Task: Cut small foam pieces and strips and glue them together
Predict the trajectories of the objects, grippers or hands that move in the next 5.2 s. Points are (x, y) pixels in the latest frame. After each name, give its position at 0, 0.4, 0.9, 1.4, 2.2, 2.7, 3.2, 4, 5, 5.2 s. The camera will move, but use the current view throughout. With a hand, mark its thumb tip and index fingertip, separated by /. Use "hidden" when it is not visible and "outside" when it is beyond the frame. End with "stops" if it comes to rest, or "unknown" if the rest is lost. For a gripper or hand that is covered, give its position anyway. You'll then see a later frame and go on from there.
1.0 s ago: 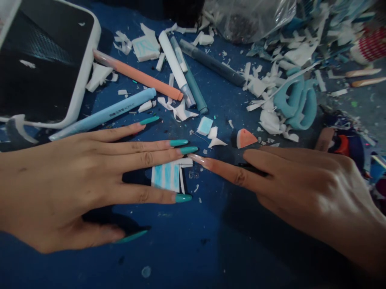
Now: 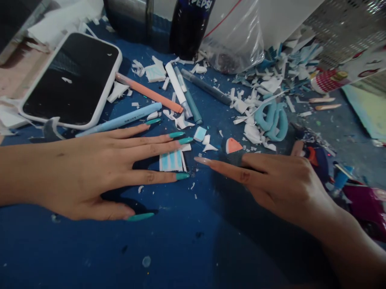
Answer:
left hand: (133, 214)/(179, 181) (140, 211)/(178, 180) (137, 214)/(179, 179) (136, 211)/(179, 179) (134, 207)/(178, 179) (137, 213)/(179, 179) (146, 209)/(177, 181) (148, 214)/(183, 177) (151, 212)/(182, 177) (153, 212)/(181, 177)
right hand: (247, 166)/(213, 159) (242, 171)/(203, 163) (238, 175)/(204, 167) (240, 175)/(205, 170) (240, 169)/(199, 159) (233, 168)/(194, 162) (231, 165)/(201, 162) (229, 171)/(194, 163) (227, 173)/(196, 162) (232, 177)/(197, 167)

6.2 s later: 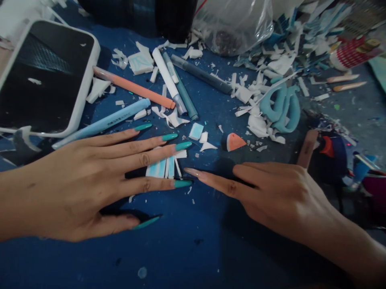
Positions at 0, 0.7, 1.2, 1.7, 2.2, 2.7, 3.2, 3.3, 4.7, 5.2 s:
green-handled craft knife: hidden hidden hidden (238, 151) (216, 172) (213, 172) (221, 166) (221, 167) (226, 149) (228, 155)
blue-and-white striped foam piece: (160, 168) (161, 167) (161, 168) (169, 163) (171, 176) (170, 179) (167, 180) (167, 180) (159, 171) (178, 181)
narrow blue-and-white foam strip: hidden hidden hidden hidden hidden hidden (183, 176) (185, 175) (176, 170) (199, 173)
left hand: (147, 223)/(177, 184) (141, 215)/(176, 184) (143, 215)/(175, 184) (139, 222)/(180, 187) (134, 221)/(176, 206) (133, 219)/(177, 204) (136, 219)/(175, 206) (135, 219)/(176, 207) (128, 212)/(171, 196) (142, 217)/(189, 205)
right hand: (235, 177)/(192, 168) (241, 177)/(196, 169) (252, 174)/(203, 170) (240, 163)/(228, 127) (201, 193)/(194, 143) (199, 191)/(192, 143) (205, 192)/(194, 145) (206, 191)/(194, 145) (236, 158)/(209, 139) (195, 201)/(207, 185)

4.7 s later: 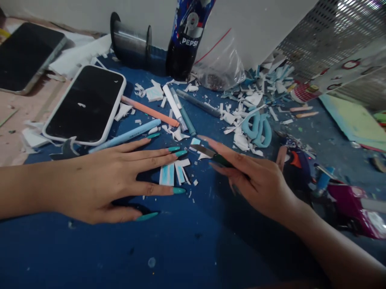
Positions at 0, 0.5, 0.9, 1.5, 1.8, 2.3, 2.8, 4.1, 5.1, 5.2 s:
green-handled craft knife: (217, 157) (218, 161) (222, 163) (217, 179) (217, 174) (229, 162) (218, 172) (223, 151) (221, 150) (219, 150)
blue-and-white striped foam piece: (167, 174) (182, 181) (189, 186) (193, 215) (193, 214) (177, 196) hidden hidden hidden hidden
narrow blue-and-white foam strip: (180, 173) (198, 176) (200, 179) (200, 197) (200, 193) (207, 179) (199, 184) (192, 184) (192, 171) (193, 172)
left hand: (141, 208)/(177, 193) (154, 210)/(191, 198) (171, 184)/(182, 172) (217, 197)/(196, 210) (215, 190)/(215, 211) (196, 174)/(175, 188) (215, 194)/(193, 203) (208, 169)/(193, 189) (198, 158)/(180, 174) (197, 158)/(177, 175)
right hand: (224, 164)/(205, 150) (196, 193)/(204, 184) (199, 196)/(207, 198) (207, 219)/(205, 206) (209, 212)/(214, 205) (213, 192)/(223, 194) (206, 218)/(217, 205) (209, 170)/(205, 187) (210, 161)/(203, 176) (209, 163)/(200, 176)

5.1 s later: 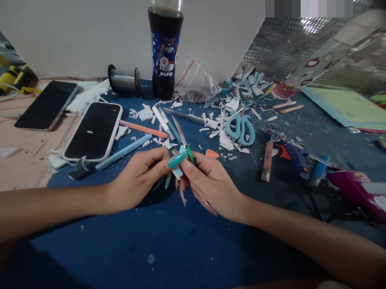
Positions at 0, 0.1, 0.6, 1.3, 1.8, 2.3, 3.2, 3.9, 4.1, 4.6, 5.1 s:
green-handled craft knife: (189, 150) (189, 150) (186, 153) (194, 146) (191, 144) (188, 155) (212, 130) (223, 114) (207, 130) (221, 115) (259, 103)
blue-and-white striped foam piece: hidden hidden hidden (182, 175) (182, 175) (182, 175) (182, 175) (182, 175) (184, 174) (156, 185) (156, 185)
narrow blue-and-white foam strip: (177, 172) (178, 173) (178, 170) (182, 160) (181, 161) (193, 156) (211, 149) (213, 134) (205, 147) (211, 135) (241, 129)
left hand: (176, 159)/(166, 174) (176, 159)/(163, 175) (177, 166)/(167, 181) (153, 124)/(150, 144) (168, 145)/(168, 152) (174, 171)/(171, 182) (153, 147)/(144, 145) (180, 182)/(178, 168) (178, 176)/(180, 174) (168, 150)/(170, 148) (179, 149)/(183, 137)
right hand: (179, 158)/(181, 173) (179, 160)/(180, 173) (179, 165)/(182, 178) (188, 156)/(191, 172) (186, 151)/(190, 171) (185, 154)/(188, 183) (206, 138)/(221, 155) (212, 125)/(221, 138) (203, 136)/(217, 149) (211, 122)/(216, 138) (243, 114)/(250, 135)

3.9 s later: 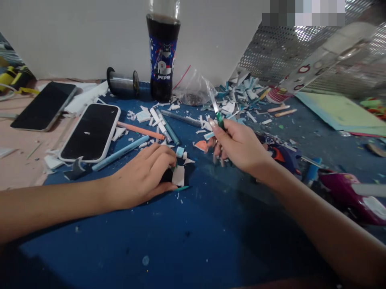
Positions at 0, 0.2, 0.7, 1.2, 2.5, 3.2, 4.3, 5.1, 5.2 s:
green-handled craft knife: (218, 116) (203, 132) (217, 118) (251, 107) (237, 152) (219, 162) (197, 163) (160, 111) (164, 105)
blue-and-white striped foam piece: (179, 176) (180, 175) (152, 186) (152, 186) (152, 186) (152, 186) (149, 191) (147, 192) (146, 192)
narrow blue-and-white foam strip: (209, 136) (202, 149) (207, 137) (235, 132) (221, 175) stops
small blue foam square: (180, 152) (180, 152) (180, 152) (178, 150) hidden (215, 168) stops
orange marker: (141, 131) (141, 131) (141, 131) (141, 131) (141, 131) (141, 131) (141, 131) (139, 113) (140, 111)
left hand: (177, 183)/(174, 169) (174, 177)/(176, 175) (164, 152)/(167, 149) (176, 150)/(180, 138) (209, 174)/(212, 182) (201, 182)/(183, 174) (148, 195)/(146, 185) stops
right hand: (208, 127)/(217, 140) (199, 138)/(213, 151) (207, 125)/(212, 140) (237, 117)/(243, 138) (231, 153)/(242, 172) (218, 165)/(225, 169) (200, 174)/(205, 168) (162, 119)/(159, 116) (167, 112)/(168, 108)

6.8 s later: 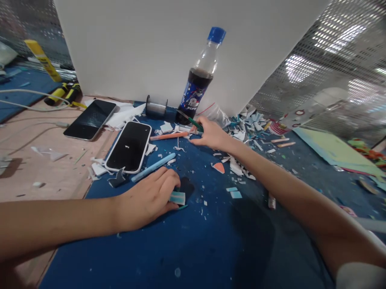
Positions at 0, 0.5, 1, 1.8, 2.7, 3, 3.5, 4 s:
green-handled craft knife: (194, 123) (216, 128) (220, 136) (220, 137) (217, 171) (207, 194) (224, 179) hidden
blue-and-white striped foam piece: (177, 197) (178, 198) (178, 199) (178, 199) (178, 191) (178, 190) (183, 196) (183, 197)
notched orange foam scrap: (193, 131) (200, 143) (205, 149) (208, 151) stops
left hand: (174, 201)/(178, 192) (175, 202)/(178, 192) (176, 202)/(179, 191) (178, 203)/(179, 192) (179, 200)/(178, 181) (175, 199)/(177, 177) (177, 257)/(193, 203) (177, 254)/(193, 205)
right hand: (191, 142)/(193, 127) (205, 142)/(211, 139) (208, 146)/(218, 147) (211, 156)/(219, 147) (220, 177)/(227, 194) (211, 198)/(210, 202) (232, 186)/(218, 166) (224, 198)/(198, 189)

